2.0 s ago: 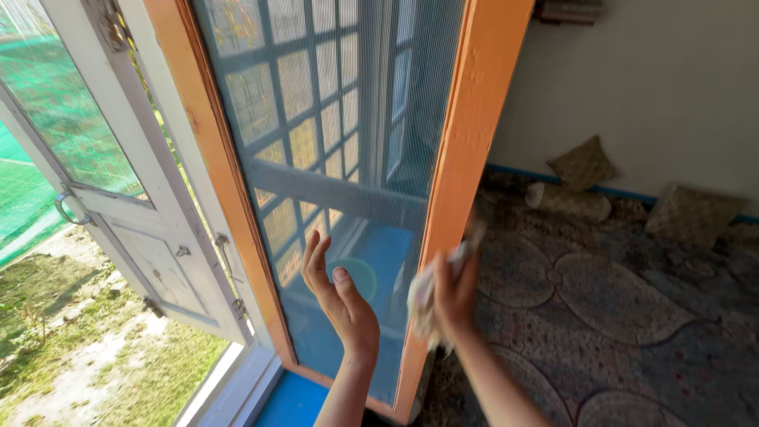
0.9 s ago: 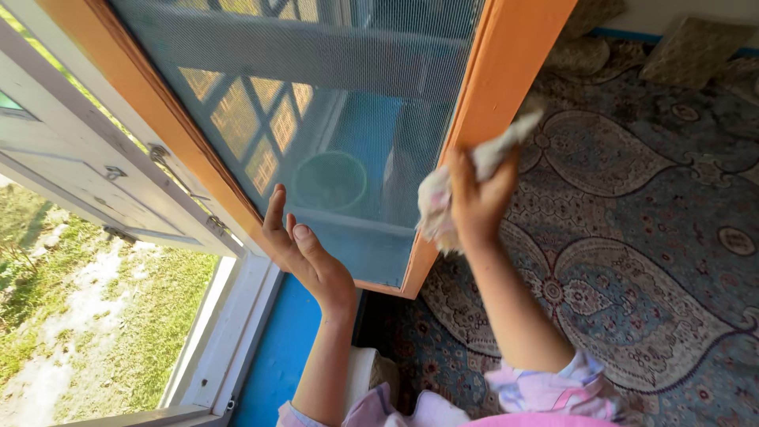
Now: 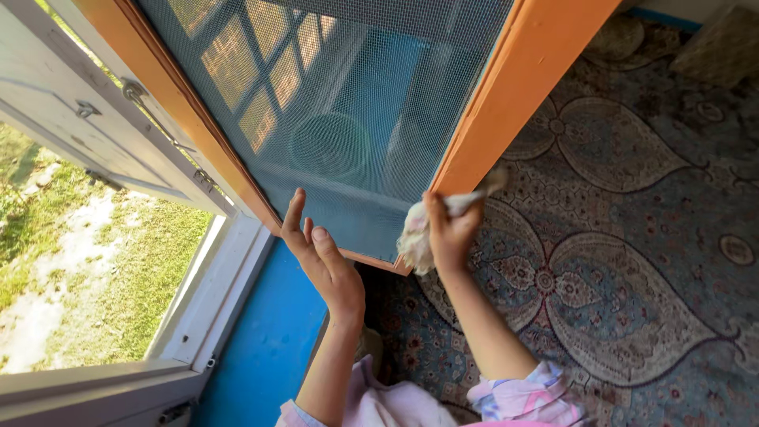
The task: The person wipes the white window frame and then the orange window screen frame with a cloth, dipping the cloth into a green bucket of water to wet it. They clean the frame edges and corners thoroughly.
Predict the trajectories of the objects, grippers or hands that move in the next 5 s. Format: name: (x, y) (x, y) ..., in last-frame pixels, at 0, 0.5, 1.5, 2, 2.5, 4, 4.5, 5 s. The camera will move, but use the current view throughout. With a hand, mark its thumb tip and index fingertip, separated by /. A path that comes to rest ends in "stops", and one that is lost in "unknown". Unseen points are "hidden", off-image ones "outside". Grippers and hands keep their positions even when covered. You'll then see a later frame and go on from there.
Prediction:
white cleaning cloth: (425, 228) (445, 187) (436, 228) (469, 200) (423, 252) (423, 262) (437, 253) (427, 292)
orange-framed window screen: (344, 107) (344, 139) (367, 165) (362, 183) (374, 176) (394, 199) stops
left hand: (315, 228)/(299, 195) (308, 283)/(288, 251) (311, 303)/(305, 279) (321, 300)/(315, 277) (324, 299)/(320, 278) (337, 296)/(342, 280) (344, 294)/(347, 280) (402, 300)/(408, 296)
right hand: (431, 193)/(451, 183) (457, 150)/(500, 118) (447, 207)/(463, 195) (471, 180)/(505, 170) (416, 236)/(446, 219) (424, 248)/(455, 230) (436, 231)/(468, 224) (409, 291)/(435, 268)

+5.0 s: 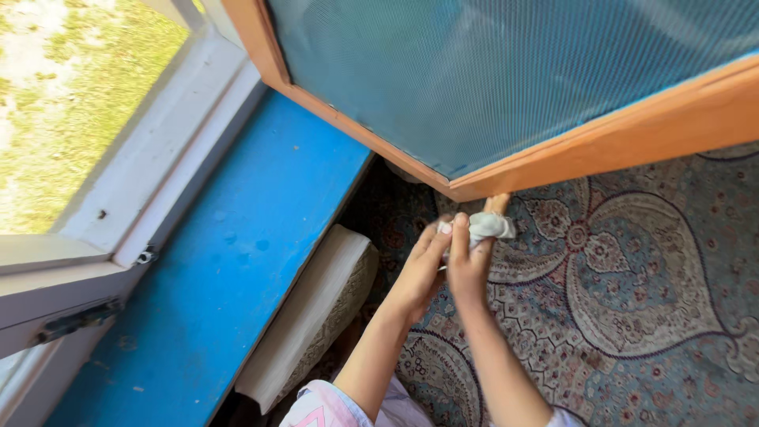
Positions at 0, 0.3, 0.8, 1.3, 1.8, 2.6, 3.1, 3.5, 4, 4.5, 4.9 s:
white cleaning cloth: (484, 228) (413, 210) (310, 89) (444, 171) (294, 85) (447, 179) (535, 147) outside hidden hidden hidden
orange-framed window screen: (474, 71) (469, 59) (471, 69) (471, 75) (466, 74) (469, 82) outside outside hidden hidden hidden
left hand: (447, 230)/(451, 223) (393, 208)/(390, 206) (321, 89)/(310, 85) (455, 175)/(448, 169) (315, 89)/(302, 80) (455, 177)/(452, 177) (548, 143)/(538, 140) outside unknown
right hand: (460, 221)/(505, 197) (554, 214)/(575, 158) (541, 164)/(545, 158) (546, 162)/(546, 156) (544, 161)/(548, 152) (540, 165)/(550, 151) (653, 174)/(585, 116) outside unknown

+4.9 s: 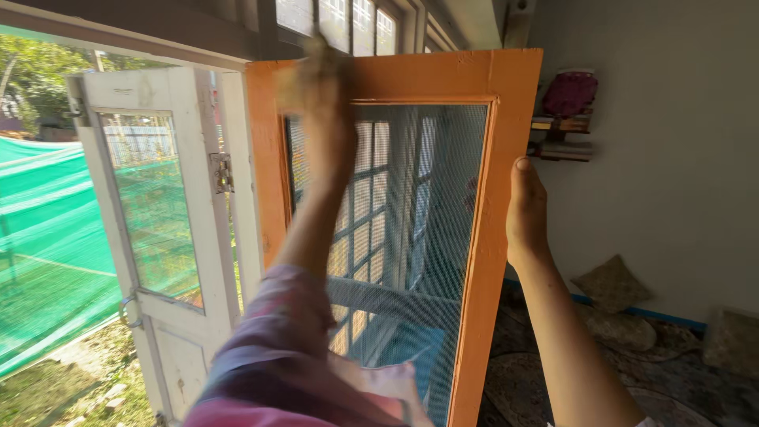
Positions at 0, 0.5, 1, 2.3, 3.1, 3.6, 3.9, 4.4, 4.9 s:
white cleaning cloth: (313, 81) (400, 70) (262, 164) (266, 205) (254, 157) (259, 220) (230, 92) (238, 52) (464, 38)
orange-framed window screen: (385, 285) (366, 282) (390, 280) (405, 290) (387, 282) (385, 279) (382, 285) (377, 283) (373, 282)
left hand: (334, 98)/(336, 47) (399, 105)/(414, 66) (294, 179)/(274, 153) (294, 225)/(272, 196) (291, 176)/(268, 138) (287, 238)/(271, 201) (284, 105)/(260, 64) (290, 53)/(289, 46) (520, 47)/(516, 38)
right hand: (518, 161)/(490, 173) (505, 157)/(482, 167) (513, 196)/(501, 191) (508, 314)/(496, 310) (483, 187)/(493, 190) (481, 181)/(494, 185) (480, 185)/(491, 192) (479, 188)/(488, 194) (485, 188)/(495, 190)

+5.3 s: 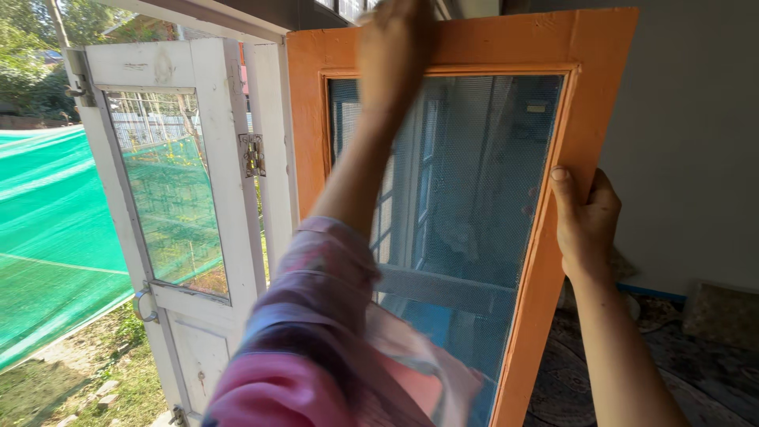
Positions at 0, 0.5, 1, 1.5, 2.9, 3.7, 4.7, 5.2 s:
white cleaning cloth: (377, 12) (296, 176) (291, 196) (307, 290) (305, 306) (304, 357) (312, 414) (320, 420)
orange-framed window screen: (433, 273) (431, 258) (428, 264) (435, 269) (431, 281) (438, 323) (430, 376) (429, 393)
left hand: (419, 17)/(420, 9) (321, 197)/(311, 159) (323, 209)/(305, 181) (335, 300)/(317, 274) (331, 318)/(306, 296) (328, 369)/(299, 349) (328, 420)/(298, 409) outside/(304, 414)
right hand: (556, 168)/(556, 179) (556, 199)/(560, 185) (535, 264)/(527, 253) (515, 287)/(515, 295) (497, 361)/(503, 358) (519, 422)/outside outside outside

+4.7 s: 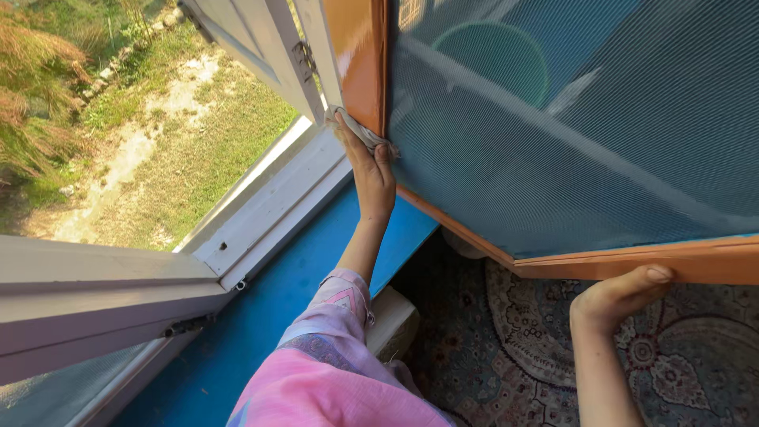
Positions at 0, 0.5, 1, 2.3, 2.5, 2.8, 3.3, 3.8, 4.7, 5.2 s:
white cleaning cloth: (359, 130) (371, 140) (410, 194) (460, 230) (415, 202) (501, 255) (420, 199) (520, 270) (382, 183) (325, 26)
orange-framed window screen: (551, 125) (538, 147) (530, 156) (525, 160) (525, 169) (528, 175) (531, 176) (529, 182) (535, 161) outside
left hand: (381, 144)/(340, 119) (387, 153)/(350, 128) (414, 194)/(392, 189) (455, 234)/(448, 213) (431, 216)/(418, 196) (510, 267)/(499, 242) (418, 201)/(394, 188) (514, 263)/(514, 250) (379, 190)/(358, 174) (389, 67)/(326, 1)
right hand: (656, 276)/(660, 253) (658, 273)/(667, 245) (657, 277)/(684, 247) (661, 273)/(679, 236) (661, 275)/(678, 238) (672, 273)/(690, 241) (672, 273)/(692, 243) (673, 267)/(686, 237) (662, 264)/(673, 239) outside

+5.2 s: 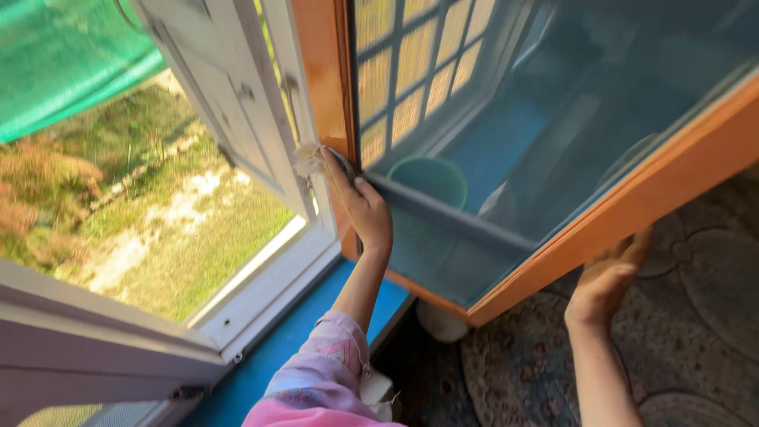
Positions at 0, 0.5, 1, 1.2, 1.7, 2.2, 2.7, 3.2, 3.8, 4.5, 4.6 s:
white cleaning cloth: (320, 160) outside outside hidden hidden hidden hidden hidden hidden hidden hidden
orange-framed window screen: (498, 130) outside outside outside outside outside outside outside outside outside outside
left hand: (357, 180)/(321, 149) outside unknown
right hand: (626, 275)/(639, 213) outside outside outside outside outside outside outside outside outside outside

